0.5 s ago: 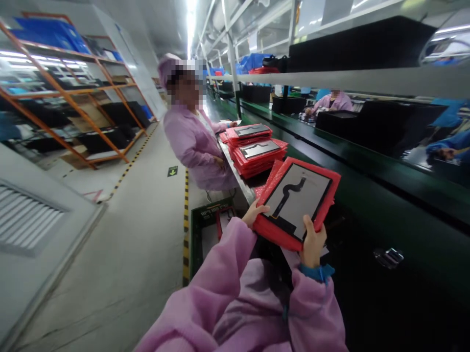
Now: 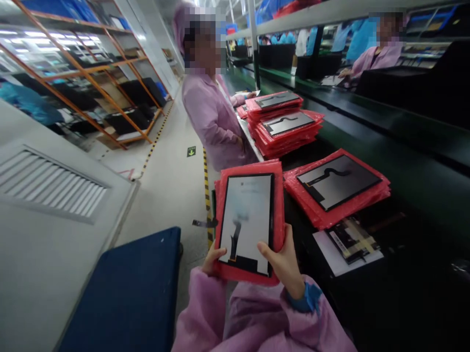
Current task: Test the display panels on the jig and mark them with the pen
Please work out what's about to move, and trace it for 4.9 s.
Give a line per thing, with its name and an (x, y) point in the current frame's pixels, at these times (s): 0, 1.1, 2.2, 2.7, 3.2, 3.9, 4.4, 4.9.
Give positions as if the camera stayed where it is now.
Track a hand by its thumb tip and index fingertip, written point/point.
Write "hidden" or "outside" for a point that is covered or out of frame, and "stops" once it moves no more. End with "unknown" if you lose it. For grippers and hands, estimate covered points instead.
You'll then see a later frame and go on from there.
stack of display panels in red bubble sleeves: (248, 222) (233, 244) (177, 340) (187, 324) (191, 316) (219, 237) (232, 214) (245, 226)
left hand: (226, 250)/(227, 238) (221, 252)/(222, 249) outside/(182, 340) (179, 346)/(190, 329) (184, 334)/(195, 319) (206, 246)/(213, 239) (224, 221)/(228, 217) (239, 230)/(241, 226)
right hand: (259, 241)/(274, 226) (241, 240)/(246, 232) (187, 347)/(194, 303) (196, 327)/(200, 290) (199, 318)/(205, 283) (227, 237)/(235, 228) (237, 217)/(244, 210) (250, 229)/(251, 224)

